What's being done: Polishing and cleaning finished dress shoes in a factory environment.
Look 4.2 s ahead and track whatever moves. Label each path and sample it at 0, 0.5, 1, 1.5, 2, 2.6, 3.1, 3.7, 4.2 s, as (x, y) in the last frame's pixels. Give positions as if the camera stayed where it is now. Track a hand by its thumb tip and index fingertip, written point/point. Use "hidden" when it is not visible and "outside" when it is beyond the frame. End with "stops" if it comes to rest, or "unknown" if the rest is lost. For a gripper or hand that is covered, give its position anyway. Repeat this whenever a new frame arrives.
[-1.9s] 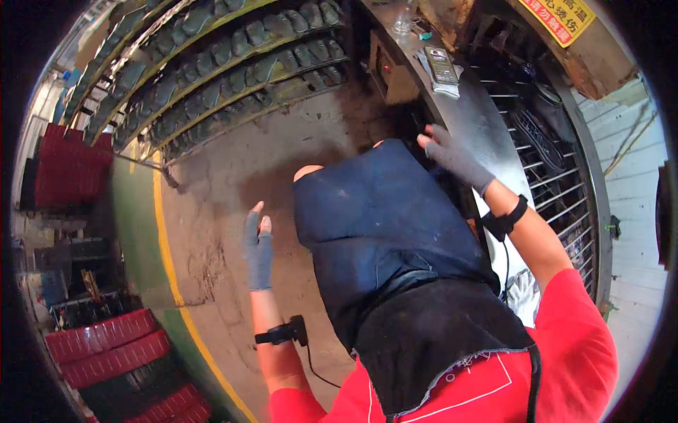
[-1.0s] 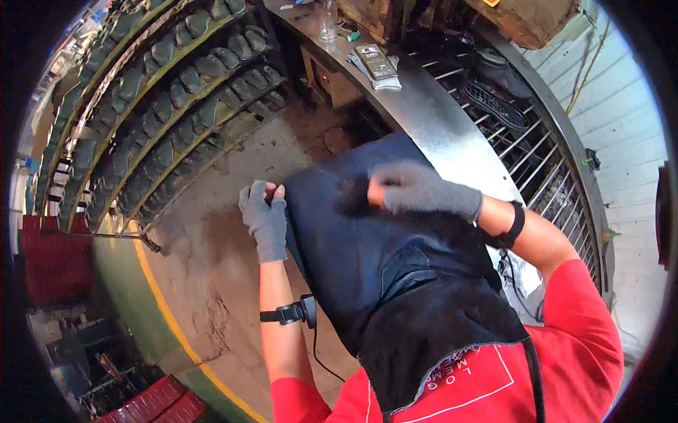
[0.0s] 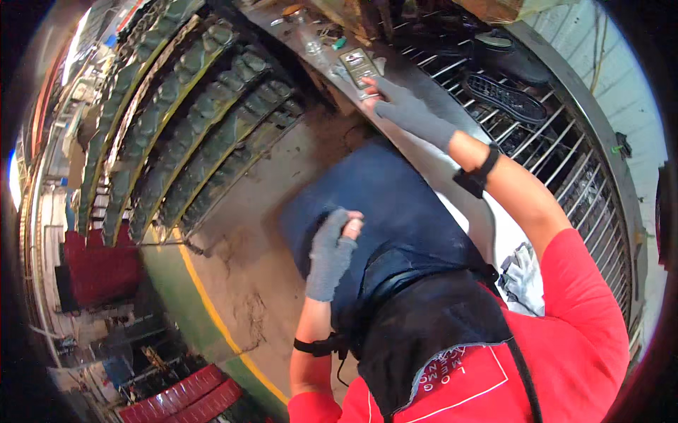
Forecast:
chunky black boot sole: (505, 98) (505, 98) (414, 171) (399, 215) (393, 214) (394, 217) (393, 236) (392, 261) (383, 219)
black leather ankle boot upper: (512, 60) (512, 60) (512, 60) (522, 84) (531, 110) (538, 154) (399, 225) (388, 208) (461, 184)
left hand: (355, 224)/(358, 218) (380, 218)/(381, 218) (385, 163)/(404, 169) (402, 231)/(403, 228) (396, 226)/(401, 220) (364, 222)/(362, 210) (361, 165)/(372, 129) (317, 147)/(339, 130) (325, 159)/(356, 143)
right hand: (372, 101)/(365, 83) (469, 116)/(473, 84) (444, 178)/(407, 137) (520, 80)/(523, 60) (521, 100)/(526, 91) (532, 143)/(533, 130) (432, 266)/(387, 264) (420, 183)/(394, 202) (482, 162)/(456, 166)

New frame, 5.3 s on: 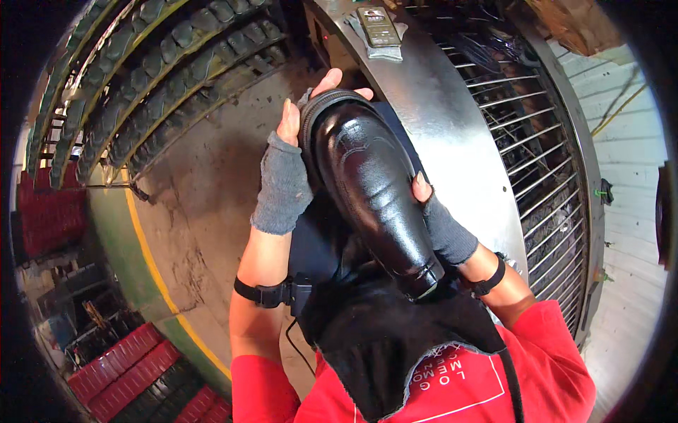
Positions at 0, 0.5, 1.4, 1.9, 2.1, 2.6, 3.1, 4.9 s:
chunky black boot sole: (311, 143) (301, 135) (359, 172) (399, 145) (405, 152) (280, 137) (380, 201) (376, 195)
black leather ankle boot upper: (376, 196) (364, 207) (358, 271) (493, 267) (494, 275) (321, 253) (417, 236) (358, 126)
left hand: (281, 94)/(338, 71) (314, 180)/(323, 95) (316, 223)/(304, 127) (443, 228)/(417, 119) (449, 230)/(422, 125) (358, 137)/(260, 97) (390, 221)/(338, 157) (370, 225)/(355, 186)
right hand: (415, 169)/(374, 180) (415, 179)/(372, 202) (414, 225)/(388, 193) (430, 210)/(408, 114) (440, 210)/(419, 155) (409, 240)/(411, 149) (482, 204)/(449, 174) (404, 216)/(400, 185)

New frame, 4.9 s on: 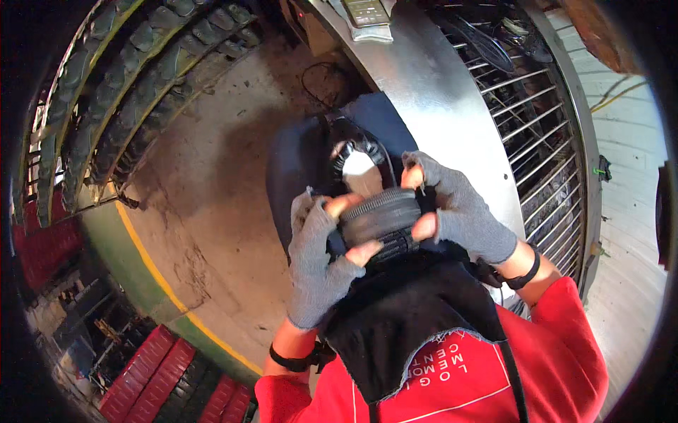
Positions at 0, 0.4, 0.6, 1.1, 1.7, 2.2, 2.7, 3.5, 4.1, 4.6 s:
chunky black boot sole: (381, 219) (367, 175) (360, 159) (409, 265) (537, 184) hidden hidden hidden hidden hidden
black leather ankle boot upper: (362, 167) (345, 124) (339, 112) (388, 189) (567, 204) (562, 249) stops
black dress shoe sole: (482, 44) (482, 44) (482, 44) (482, 44) (482, 44) (482, 44) (479, 125) (366, 175) (376, 186) (379, 232)
glossy black lace-up shoe upper: (523, 38) (523, 38) (523, 38) (523, 38) (523, 38) (523, 38) (523, 38) (528, 60) (530, 75) (430, 227)
left hand: (376, 248)/(357, 208) (366, 194)/(339, 153) (358, 180)/(328, 137) (392, 259)/(344, 148) (375, 200)/(386, 171) (378, 215)/(389, 195) (394, 198)/(390, 163) (379, 205)/(373, 187) (378, 201)/(375, 183) (383, 161)/(385, 120)
right hand: (413, 246)/(406, 206) (384, 190)/(377, 150) (375, 175)/(362, 127) (424, 227)/(389, 162) (565, 211)/(561, 211) (487, 99)/(494, 82) (511, 69)/(490, 103) (521, 117)/(532, 108) (526, 87)/(539, 64) (447, 252)/(429, 250)

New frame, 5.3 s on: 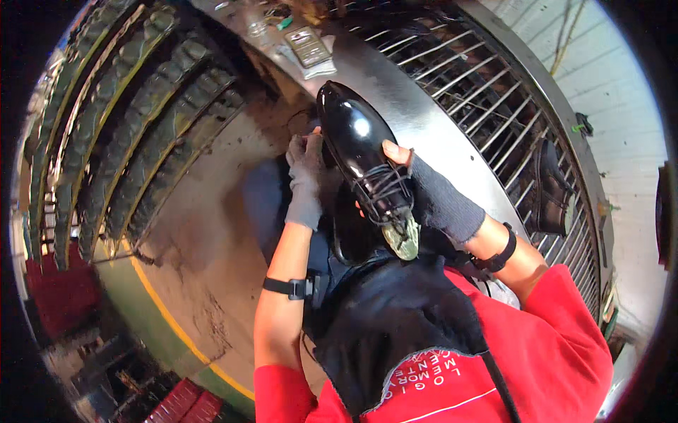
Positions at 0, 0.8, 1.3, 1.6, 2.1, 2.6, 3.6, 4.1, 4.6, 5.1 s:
black dress shoe sole: (350, 222) (308, 186) (282, 188) (281, 188) (285, 187) (284, 168) (297, 189) (336, 161) (327, 199) (317, 218)
glossy black lace-up shoe upper: (368, 164) (377, 174) (335, 208) (329, 209) (335, 210) (331, 217) (301, 233) (369, 185) (356, 187) (348, 216)
left hand: (315, 148)/(306, 133) (244, 149)/(265, 121) (247, 161)/(283, 128) (247, 160)/(284, 127) (253, 163)/(288, 127) (283, 205)/(287, 142) (298, 258)/(236, 188) (290, 239)/(296, 161) (311, 178)/(325, 166) (321, 229)/(314, 191)
right hand: (379, 152)/(356, 166) (395, 148)/(369, 190) (359, 178)/(334, 203) (358, 177)/(335, 207) (363, 176)/(338, 202) (364, 184)/(340, 211) (353, 218)/(338, 233) (401, 147)/(381, 137) (365, 220)/(352, 172) (356, 256)/(339, 195)

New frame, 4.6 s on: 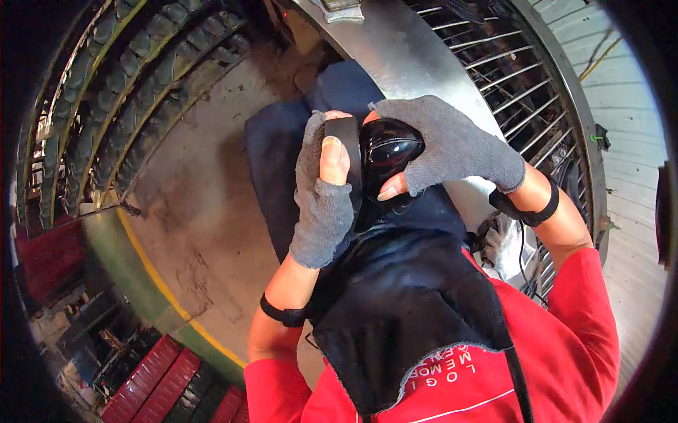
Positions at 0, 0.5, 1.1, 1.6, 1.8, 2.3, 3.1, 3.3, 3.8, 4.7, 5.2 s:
black dress shoe sole: (345, 164) (333, 187) (360, 261) (333, 201) (343, 210) (342, 144) (314, 138) (308, 130) (243, 176) (364, 251) (310, 139)
glossy black lace-up shoe upper: (390, 157) (380, 195) (405, 259) (376, 185) (379, 167) (320, 204) (333, 218) (347, 212) (323, 225) (385, 203) (340, 134)
left hand: (331, 136)/(347, 123) (340, 203)/(331, 151) (323, 191)/(360, 217) (285, 140)/(328, 164) (262, 160)/(311, 155) (243, 176)/(311, 150) (263, 226)/(295, 153) (310, 208)/(285, 160) (325, 189)/(259, 115) (322, 136)/(277, 86) (315, 149)/(341, 138)
right hand: (389, 196)/(378, 136) (374, 238)/(362, 161) (402, 296)/(396, 217) (387, 147)/(357, 165) (390, 77)/(346, 145) (404, 321)/(391, 266) (343, 231)/(329, 132) (343, 227)/(317, 96) (344, 200)/(309, 172) (389, 190)/(362, 177) (357, 133)/(344, 140)

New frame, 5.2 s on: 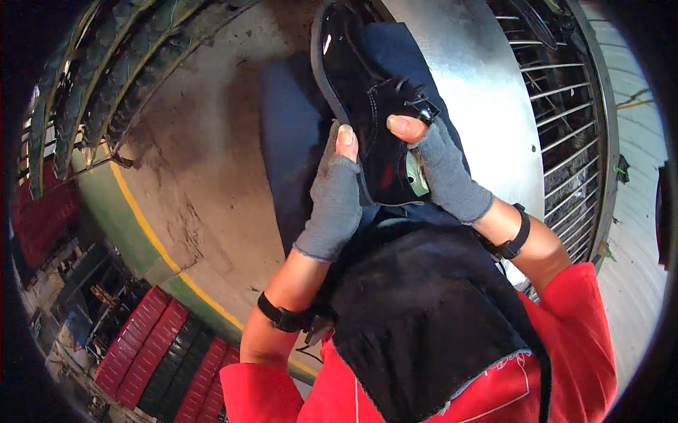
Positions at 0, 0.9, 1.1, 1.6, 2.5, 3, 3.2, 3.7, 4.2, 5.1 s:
black dress shoe sole: (335, 111) (405, 154) (356, 82) (380, 126) (554, 138) hidden hidden hidden hidden hidden
glossy black lace-up shoe upper: (373, 111) (323, 99) (282, 160) (310, 162) (571, 143) (583, 186) hidden hidden hidden hidden
black dress shoe sole: (535, 21) (535, 21) (535, 21) (535, 21) (535, 21) (535, 21) (535, 21) (560, 43) (478, 116) (415, 129)
glossy black lace-up shoe upper: (596, 37) (596, 37) (596, 37) (596, 37) (596, 37) (596, 37) (596, 37) (596, 37) (596, 37) (577, 69)
left hand: (341, 126)/(370, 113) (337, 163)/(312, 102) (265, 318)/(358, 96) (207, 209)/(331, 91) outside outside outside outside/(466, 402) (446, 145)/(457, 135) (395, 140)/(398, 135)
right hand: (398, 118)/(376, 119) (457, 181)/(400, 77) (432, 184)/(366, 89) (427, 119)/(342, 101) (583, 158)/(569, 136) (579, 182)/(600, 172) (542, 90)/(551, 68) (558, 58)/(562, 60) (546, 64)/(497, 61) (596, 71)/(582, 63)

